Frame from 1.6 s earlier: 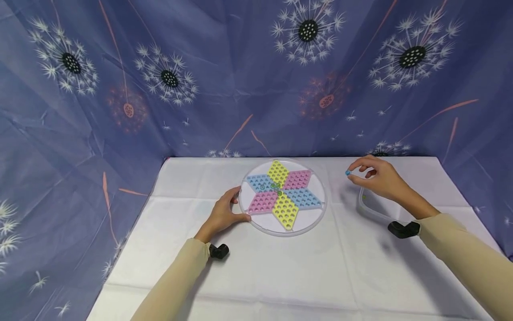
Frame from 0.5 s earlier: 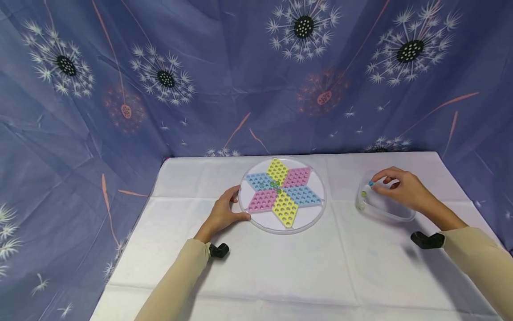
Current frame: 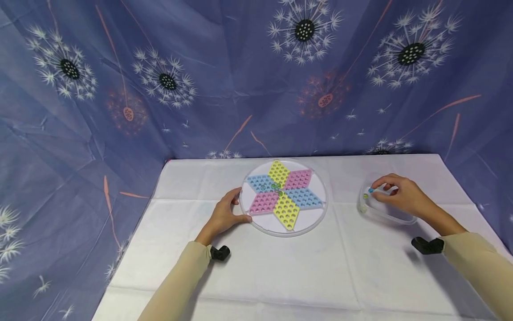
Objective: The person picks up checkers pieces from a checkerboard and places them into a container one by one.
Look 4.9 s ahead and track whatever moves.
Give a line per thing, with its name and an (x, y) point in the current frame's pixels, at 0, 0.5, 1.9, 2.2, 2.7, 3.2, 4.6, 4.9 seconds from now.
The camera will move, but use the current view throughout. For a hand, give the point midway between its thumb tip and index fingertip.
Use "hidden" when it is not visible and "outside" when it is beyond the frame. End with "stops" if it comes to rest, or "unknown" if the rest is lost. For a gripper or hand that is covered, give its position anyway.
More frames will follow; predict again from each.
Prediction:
right hand: (378, 193) (378, 194) (355, 175) (336, 172) (310, 173) (294, 177) (283, 195) (283, 195)

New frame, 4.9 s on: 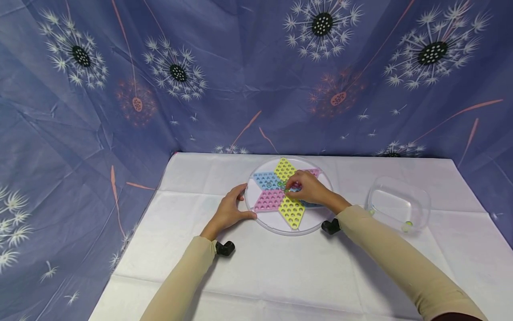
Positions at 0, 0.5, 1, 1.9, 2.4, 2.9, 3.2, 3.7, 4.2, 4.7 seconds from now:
green glass marble: (286, 190) (288, 188) (289, 180) (297, 177) (328, 178) (364, 180) (379, 184) (383, 190) (379, 193) (374, 200)
right hand: (291, 194) (293, 190) (293, 182) (303, 183) (333, 181) (369, 183) (385, 186) (388, 192) (385, 196) (384, 196)

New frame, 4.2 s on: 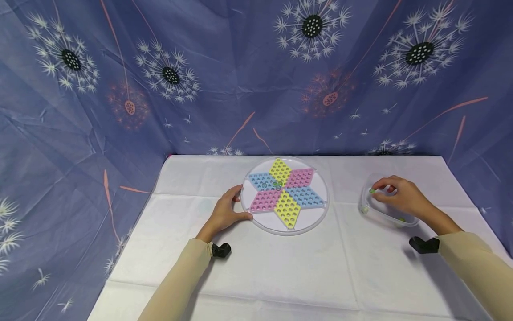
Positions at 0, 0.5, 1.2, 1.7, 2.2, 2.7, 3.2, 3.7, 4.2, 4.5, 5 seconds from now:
right hand: (378, 194) (377, 193) (377, 192) (375, 183) (363, 181) (339, 178) (312, 176) (291, 178) (283, 184) stops

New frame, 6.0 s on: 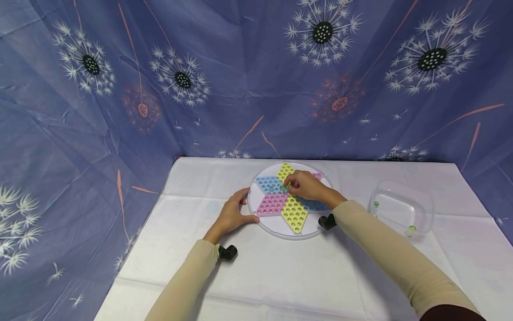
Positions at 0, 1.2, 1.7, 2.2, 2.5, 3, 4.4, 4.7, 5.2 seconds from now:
green glass marble: (286, 187) (288, 185) (288, 185) (296, 184) (311, 183) (337, 186) (362, 187) (373, 189) (386, 191)
right hand: (291, 190) (292, 186) (292, 187) (301, 185) (315, 186) (341, 189) (366, 191) (376, 193) (390, 194)

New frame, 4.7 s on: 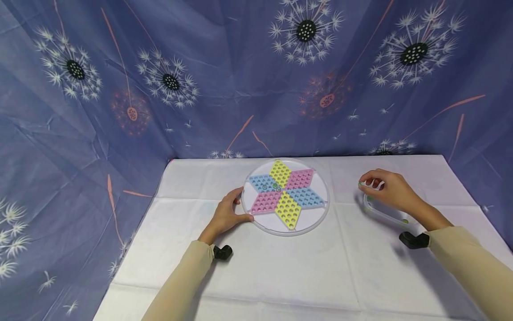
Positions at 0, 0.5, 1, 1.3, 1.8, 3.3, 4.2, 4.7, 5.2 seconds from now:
green glass marble: (362, 184) (374, 185) (376, 186) (375, 190) (373, 194) hidden hidden hidden hidden
right hand: (365, 187) (378, 188) (379, 189) (379, 193) (377, 195) (336, 175) (295, 177) (287, 184) (282, 190)

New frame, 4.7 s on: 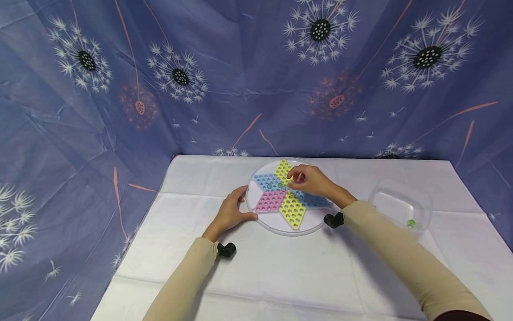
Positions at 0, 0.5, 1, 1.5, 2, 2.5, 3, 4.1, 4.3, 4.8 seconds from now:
clear glass marble: hidden (284, 188) (283, 188) (284, 188) (284, 187) (286, 179) (289, 177) (340, 178) (353, 180) (386, 185)
right hand: (293, 184) (287, 190) (287, 191) (287, 191) (288, 191) (290, 181) (293, 179) (345, 181) (357, 182) (390, 187)

